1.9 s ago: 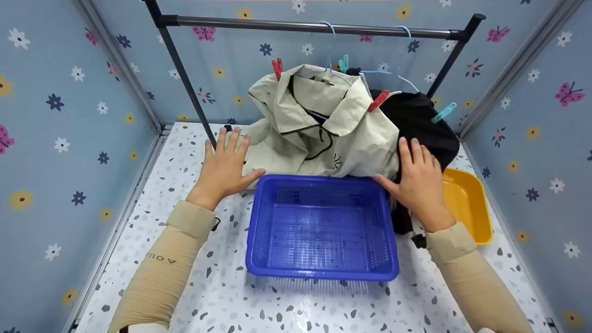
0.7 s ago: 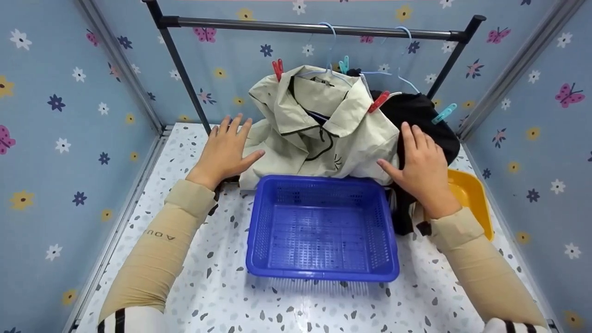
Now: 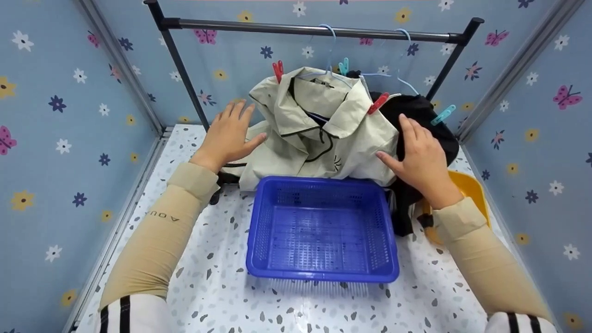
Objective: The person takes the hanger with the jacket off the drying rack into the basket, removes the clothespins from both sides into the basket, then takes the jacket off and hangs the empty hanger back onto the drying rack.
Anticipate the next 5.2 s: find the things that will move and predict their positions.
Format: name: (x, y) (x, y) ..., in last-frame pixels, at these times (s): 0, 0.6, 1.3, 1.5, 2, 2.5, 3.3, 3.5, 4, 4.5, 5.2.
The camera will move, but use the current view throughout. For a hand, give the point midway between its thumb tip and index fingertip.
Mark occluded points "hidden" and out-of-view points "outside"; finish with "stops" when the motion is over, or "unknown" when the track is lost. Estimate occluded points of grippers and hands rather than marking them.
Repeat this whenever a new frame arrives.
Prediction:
light blue wire hanger: (329, 73) (329, 73) (329, 73) (329, 73) (329, 73) (330, 72) (330, 74) (330, 73) (329, 74) (330, 67) (332, 55)
red clothespin: (378, 103) (378, 103) (378, 103) (378, 103) (378, 103) (379, 103) (380, 101) (380, 101) (382, 99) (384, 93) (388, 83)
red clothespin: (278, 71) (278, 71) (278, 71) (278, 71) (278, 71) (279, 71) (276, 74) (276, 74) (272, 79) (269, 72) (266, 60)
left hand: (254, 116) (254, 99) (256, 81) (257, 80) (259, 81) (265, 80) (264, 81) (264, 83) (259, 86) (255, 78) (252, 66)
right hand: (382, 131) (381, 124) (380, 115) (380, 116) (378, 119) (375, 118) (378, 117) (378, 117) (381, 115) (384, 109) (387, 100)

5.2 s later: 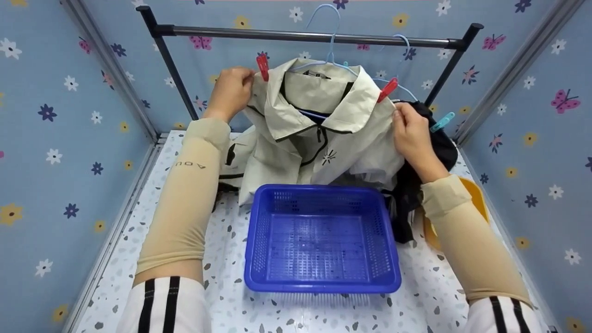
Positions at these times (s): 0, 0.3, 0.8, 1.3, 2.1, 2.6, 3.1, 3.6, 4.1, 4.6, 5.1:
beige jacket: (315, 135) (315, 133) (314, 128) (314, 117) (314, 115) (314, 144) (314, 162) (314, 178) (312, 189) (310, 200) (310, 200)
light blue wire hanger: (330, 61) (330, 58) (328, 47) (329, 25) (325, 16) (323, 60) (321, 104) (318, 136) (315, 164) (315, 187) (313, 189)
red clothespin: (388, 90) (388, 87) (393, 76) (401, 56) (397, 42) (392, 81) (386, 118) (379, 148) (374, 175) (371, 194) (368, 197)
red clothespin: (263, 67) (259, 65) (252, 56) (245, 35) (241, 32) (246, 77) (248, 124) (251, 159) (253, 189) (257, 212) (258, 213)
left hand: (248, 73) (244, 72) (237, 63) (229, 48) (222, 46) (227, 91) (229, 136) (233, 170) (236, 201) (240, 225) (237, 228)
right hand: (386, 106) (387, 104) (391, 94) (398, 77) (397, 65) (394, 100) (390, 136) (385, 164) (379, 190) (375, 206) (372, 209)

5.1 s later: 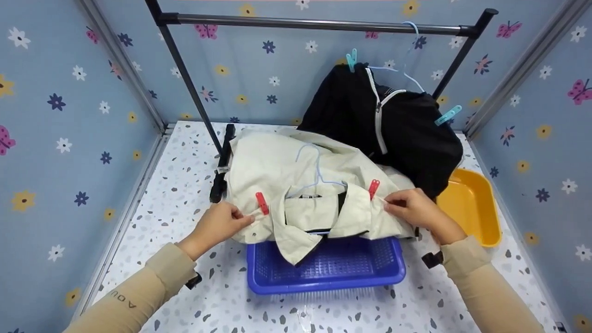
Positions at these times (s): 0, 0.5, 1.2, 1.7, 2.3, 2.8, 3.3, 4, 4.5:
red clothespin: (263, 203) (265, 195) (264, 190) (262, 194) stops
left hand: (242, 218) (246, 209) (254, 198) (253, 202) stops
right hand: (377, 201) (378, 201) (380, 195) (377, 193) (375, 180) (373, 180) (373, 183) (377, 183) (384, 176)

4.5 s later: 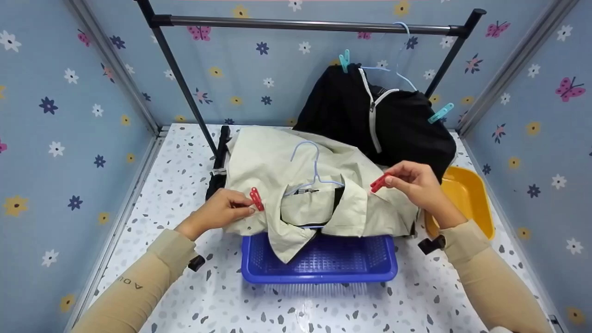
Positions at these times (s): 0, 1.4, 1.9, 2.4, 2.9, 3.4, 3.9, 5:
red clothespin: (379, 183) (402, 162) (423, 154) (459, 142) (479, 141) (480, 153) (465, 166) (449, 199)
right hand: (379, 175) (399, 153) (419, 146) (455, 132) (473, 129) (474, 141) (455, 160) (437, 196)

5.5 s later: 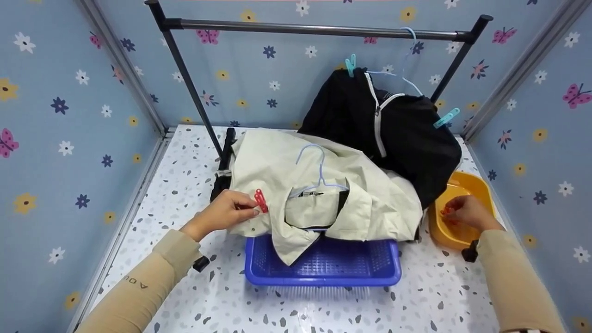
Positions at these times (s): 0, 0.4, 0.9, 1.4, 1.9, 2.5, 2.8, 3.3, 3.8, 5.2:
right hand: (437, 208) (437, 209) (441, 203) (454, 180) (461, 165) (468, 149) (466, 145) (454, 147) (427, 155) (343, 182)

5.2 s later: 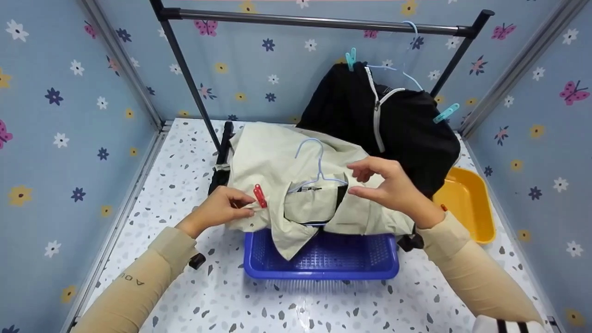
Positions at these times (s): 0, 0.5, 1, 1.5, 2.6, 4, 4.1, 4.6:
light blue wire hanger: (320, 177) (321, 177) (319, 167) (320, 164) (322, 179) stops
right hand: (342, 176) (325, 182) (300, 187) (279, 188) (252, 189) (250, 188) (250, 187) (255, 187)

